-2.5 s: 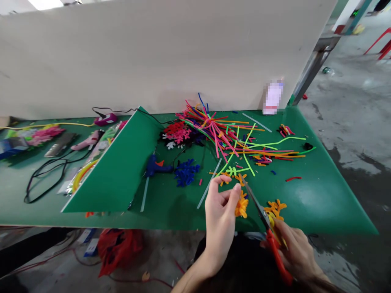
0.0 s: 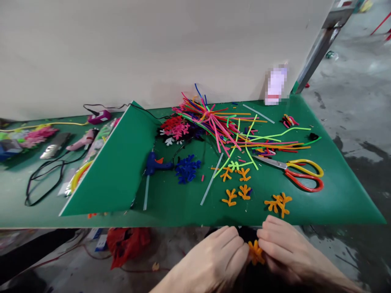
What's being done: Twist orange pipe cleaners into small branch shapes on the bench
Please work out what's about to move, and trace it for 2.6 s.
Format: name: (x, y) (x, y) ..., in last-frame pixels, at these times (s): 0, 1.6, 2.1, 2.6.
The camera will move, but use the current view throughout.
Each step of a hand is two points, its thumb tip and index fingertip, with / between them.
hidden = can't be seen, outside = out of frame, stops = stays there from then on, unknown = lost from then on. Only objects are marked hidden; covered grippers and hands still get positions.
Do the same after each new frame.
orange pipe cleaner branch: (255, 252) (208, 223) (183, 201) (168, 202)
left hand: (245, 254)/(240, 265) (202, 229)/(205, 229) (178, 201)/(182, 204) (163, 204)/(168, 206)
right hand: (268, 249)/(257, 248) (211, 222)/(216, 230) unknown

